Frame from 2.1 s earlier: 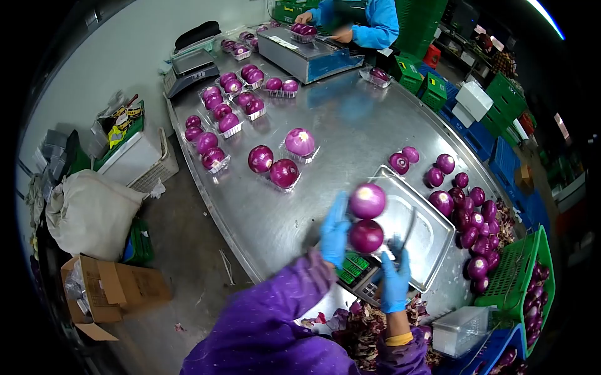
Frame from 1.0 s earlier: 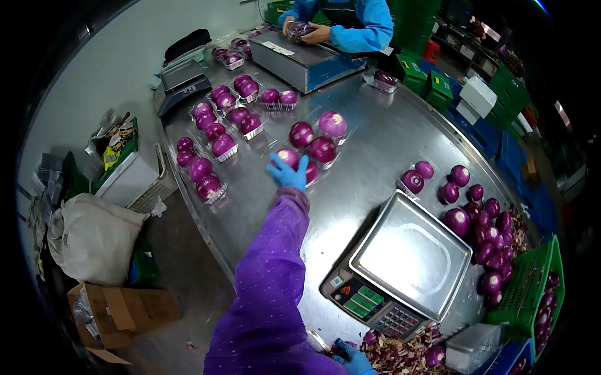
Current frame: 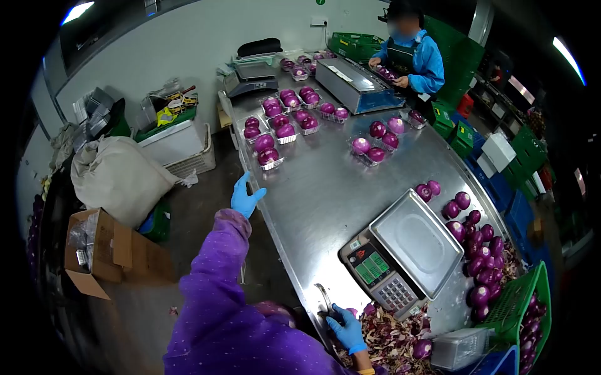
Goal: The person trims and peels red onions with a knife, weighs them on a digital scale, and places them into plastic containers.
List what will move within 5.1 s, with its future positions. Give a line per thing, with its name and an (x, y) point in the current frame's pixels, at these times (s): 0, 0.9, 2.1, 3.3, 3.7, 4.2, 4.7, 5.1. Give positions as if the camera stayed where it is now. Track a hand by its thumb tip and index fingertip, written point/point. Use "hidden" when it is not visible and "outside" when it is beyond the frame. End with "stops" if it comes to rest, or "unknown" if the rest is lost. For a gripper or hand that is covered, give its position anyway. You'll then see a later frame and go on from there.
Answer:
clear tray with two large onions: (267, 151) (267, 148) (342, 171) hidden hidden hidden hidden hidden
clear tray with two small onions: (252, 129) (252, 130) (341, 143) hidden hidden hidden hidden hidden
curved knife with wooden handle: (330, 307) hidden (335, 321) stops
left hand: (264, 190)/(247, 171) (257, 128)/(251, 115) (344, 155)/(344, 139) outside outside outside outside unknown
right hand: (327, 320)/(335, 307) (276, 155)/(283, 166) (345, 186)/(345, 198) outside outside outside outside outside

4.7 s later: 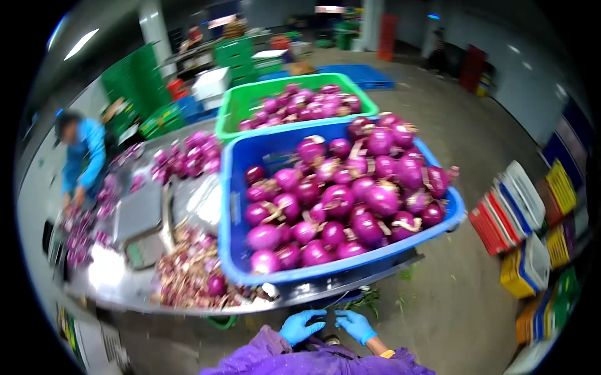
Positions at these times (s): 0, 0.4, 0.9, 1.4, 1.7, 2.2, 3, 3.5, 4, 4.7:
curved knife with wooden handle: (157, 297) (157, 297) (157, 297) (157, 297) (157, 297) (157, 297) (160, 296) (160, 296) (192, 263) (205, 278)
large bright purple onion: (382, 199) (382, 199) (382, 199) (399, 164) (192, 260) (182, 302) (153, 311) (154, 315) (169, 283) (176, 280)
left hand: (323, 326)/(323, 311) (396, 311)/(398, 301) (452, 208)/(453, 182) (427, 179)/(414, 141) (235, 311)/(201, 269) (157, 304)/(166, 291) (129, 304)/(135, 295) (135, 311)/(135, 298) (163, 286)/(146, 270) (171, 285)/(152, 266)
right hand: (337, 320)/(335, 313) (380, 310)/(378, 305) (444, 273)/(438, 271) (412, 292)/(405, 289) (398, 302)/(390, 299) (232, 298)/(229, 293) (162, 297)/(164, 295) (160, 290)/(166, 296) (190, 281)/(189, 270) (203, 284)/(200, 274)

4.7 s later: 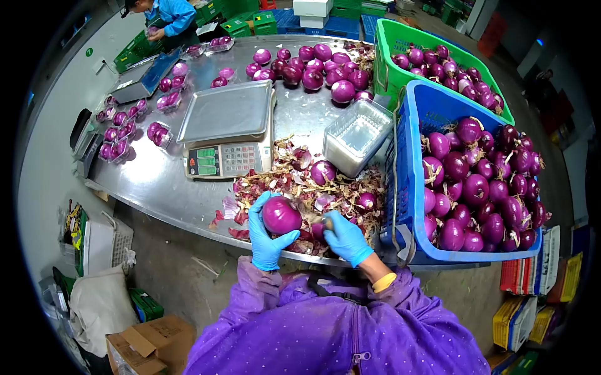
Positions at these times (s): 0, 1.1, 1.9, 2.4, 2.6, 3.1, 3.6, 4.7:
curved knife with wooden handle: (317, 219) (336, 198) (351, 186) (352, 159) (313, 137) (284, 160) (308, 169) (333, 173)
large bright purple onion: (282, 216) (286, 208) (317, 209) (305, 203) (279, 188) (276, 172) (267, 160) (315, 216)
left hand: (299, 232)/(265, 196) (263, 205)/(292, 198) (326, 225)/(311, 188) (300, 205)/(304, 189) (274, 183)/(281, 170) (278, 176)/(274, 151) (264, 162)/(265, 134) (346, 155)/(354, 151)
right hand: (326, 231)/(326, 218) (318, 223)/(318, 207) (326, 214)/(334, 187) (328, 187)/(327, 189) (305, 171)/(307, 170) (292, 188)/(300, 185) (312, 196)/(318, 190) (326, 215)/(320, 203)

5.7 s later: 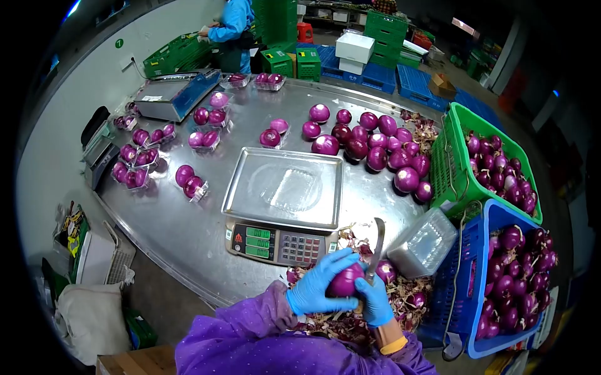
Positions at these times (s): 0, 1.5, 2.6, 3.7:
curved knife with wooden handle: (375, 258) hidden (391, 296) (400, 287)
large bright purple onion: (346, 279) (295, 181) stops
large dark red onion: hidden hidden (380, 273) (373, 288)
left hand: (350, 304)/(352, 253) (490, 280)/(506, 270) (384, 292)/(379, 246) (373, 314)/(365, 257)
right hand: (360, 276)/(352, 265) (396, 329)/(394, 316) (384, 299)/(392, 286) (389, 296)/(372, 290)

